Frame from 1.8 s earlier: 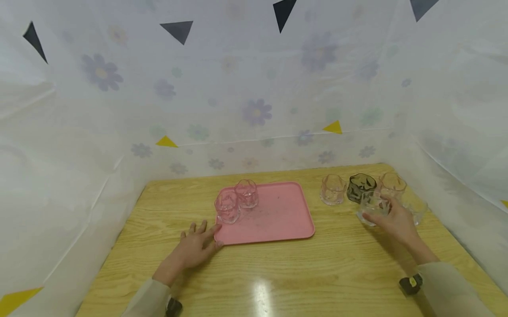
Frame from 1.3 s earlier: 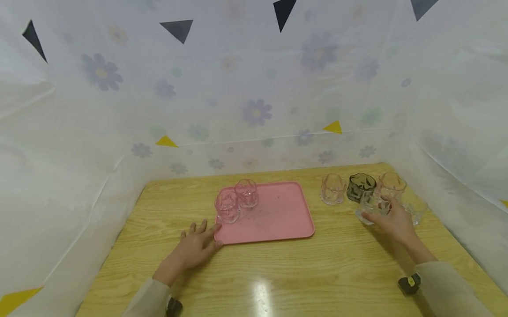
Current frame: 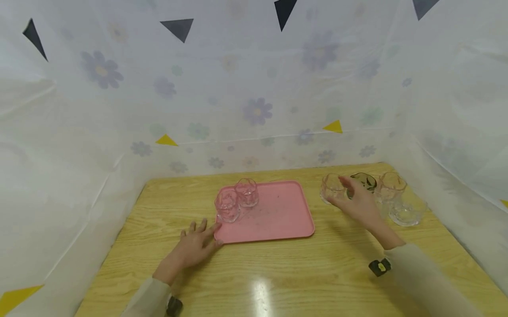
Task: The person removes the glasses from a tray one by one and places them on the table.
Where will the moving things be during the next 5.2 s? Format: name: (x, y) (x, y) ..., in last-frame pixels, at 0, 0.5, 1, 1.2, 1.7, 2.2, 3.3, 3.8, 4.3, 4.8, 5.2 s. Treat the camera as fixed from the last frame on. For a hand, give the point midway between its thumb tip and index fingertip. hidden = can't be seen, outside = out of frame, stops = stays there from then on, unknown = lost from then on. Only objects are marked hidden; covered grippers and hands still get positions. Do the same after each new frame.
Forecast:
pink tinted glass: (247, 193) (247, 193) (247, 193) (247, 193) (247, 193) (247, 193) (252, 192) (268, 192) (285, 194) (304, 197) (319, 201)
right hand: (336, 186) (289, 187) (265, 190) (260, 190) (253, 191) (249, 191) (254, 190) (270, 192) (287, 193) (306, 196) (321, 200)

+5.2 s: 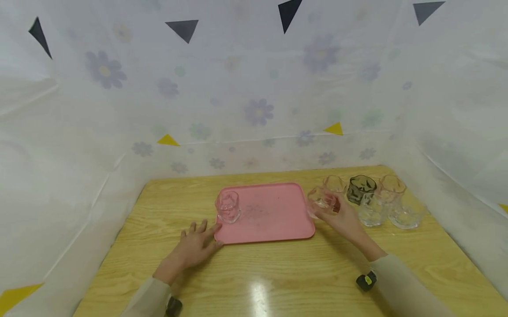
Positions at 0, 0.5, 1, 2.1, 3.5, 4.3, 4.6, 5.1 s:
pink tinted glass: (321, 203) (335, 207) (339, 210) stops
right hand: (322, 201) (337, 207) (342, 210) (344, 207) (256, 201) (236, 204) (233, 205) (230, 204)

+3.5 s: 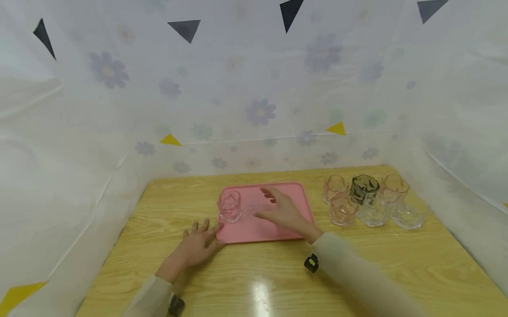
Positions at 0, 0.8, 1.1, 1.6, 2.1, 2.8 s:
pink tinted glass: (230, 206) (230, 206) (231, 206) (231, 207) (232, 207) (255, 207)
right hand: (258, 200) (238, 204) (235, 204) (232, 203) (233, 204) (253, 205)

